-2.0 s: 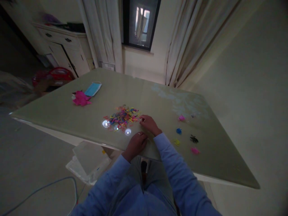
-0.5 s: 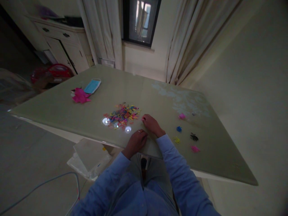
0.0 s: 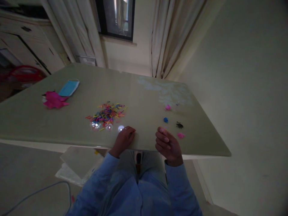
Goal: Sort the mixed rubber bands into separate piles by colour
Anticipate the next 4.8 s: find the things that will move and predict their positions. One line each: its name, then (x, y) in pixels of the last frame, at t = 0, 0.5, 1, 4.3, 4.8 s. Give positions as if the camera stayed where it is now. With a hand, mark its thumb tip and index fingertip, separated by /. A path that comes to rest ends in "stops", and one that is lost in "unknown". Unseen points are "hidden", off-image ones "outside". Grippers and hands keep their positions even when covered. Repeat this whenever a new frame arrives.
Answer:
pink rubber band: (159, 128) (180, 136) (185, 138) hidden hidden
right hand: (163, 131)/(162, 133) (179, 135)/(179, 138) (186, 139)/(185, 139) unknown

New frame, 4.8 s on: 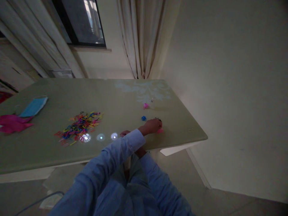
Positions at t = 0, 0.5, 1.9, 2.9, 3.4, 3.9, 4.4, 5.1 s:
pink rubber band: hidden hidden hidden (106, 126) (111, 131) (132, 130) (163, 131) hidden
left hand: (159, 128)/(160, 130) (137, 127)/(138, 127) (103, 140)/(104, 142) stops

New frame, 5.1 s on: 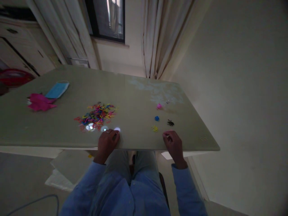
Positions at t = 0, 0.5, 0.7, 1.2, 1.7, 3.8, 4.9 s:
left hand: (119, 133)/(118, 133) (111, 124)/(112, 122) (108, 115)/(110, 114) unknown
right hand: (165, 134)/(164, 135) (134, 135)/(133, 136) (134, 136)/(133, 137) (134, 136)/(134, 137) (134, 136)/(133, 137) (136, 137)/(134, 137) (112, 116)/(110, 114)

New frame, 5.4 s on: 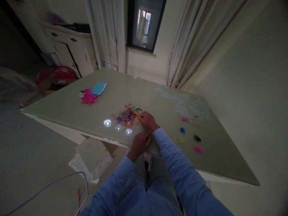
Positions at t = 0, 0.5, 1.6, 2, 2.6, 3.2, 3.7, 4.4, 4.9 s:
pink rubber band: (140, 117) (142, 116) (173, 134) (188, 144) (203, 150) hidden hidden hidden hidden
left hand: (149, 137)/(150, 138) (150, 137)/(150, 138) (149, 137)/(150, 138) (150, 137)/(150, 137) (150, 137)/(149, 136) (150, 137)/(150, 137) (131, 122)/(130, 121) (129, 125)/(128, 125) (128, 123)/(127, 123)
right hand: (139, 117)/(138, 118) (142, 116)/(141, 116) (174, 135)/(174, 136) (190, 144)/(187, 144) (206, 151)/(201, 150) (176, 145)/(172, 143) (163, 141)/(161, 139) stops

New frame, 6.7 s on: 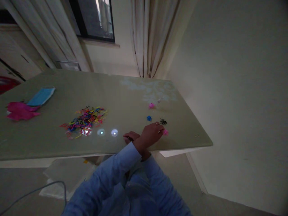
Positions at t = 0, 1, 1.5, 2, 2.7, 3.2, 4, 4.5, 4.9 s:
pink rubber band: hidden hidden hidden hidden (100, 114) (101, 118) (126, 129) (172, 131) (168, 132)
left hand: (162, 130)/(163, 132) (149, 127)/(150, 127) (106, 137)/(108, 138) (104, 140)/(104, 142) (104, 138)/(106, 139) (104, 137)/(107, 138) stops

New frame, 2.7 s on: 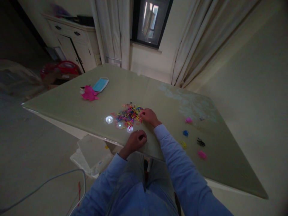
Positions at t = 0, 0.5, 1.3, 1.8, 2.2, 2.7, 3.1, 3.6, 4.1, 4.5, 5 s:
pink rubber band: (141, 113) (156, 121) (180, 141) (216, 158) (207, 157) hidden hidden hidden hidden hidden hidden
orange rubber band: hidden hidden hidden hidden hidden hidden hidden hidden (154, 130) (172, 136) (189, 139)
left hand: (144, 138)/(145, 140) (144, 137)/(146, 139) (145, 136)/(145, 137) (146, 137)/(145, 137) (146, 137)/(145, 137) (146, 136)/(145, 137) (142, 133)/(144, 133) (136, 123)/(136, 125) (152, 129)/(152, 132) (173, 137)/(170, 138) (189, 139)/(187, 141)
right hand: (141, 114)/(140, 116) (158, 120)/(156, 122) (182, 143)/(180, 143) (215, 159)/(212, 157) (209, 157)/(206, 155) (196, 153)/(191, 151) (161, 144)/(158, 144) (163, 144)/(160, 144) (163, 145)/(160, 145) (163, 146)/(159, 146) (159, 150)/(155, 148)

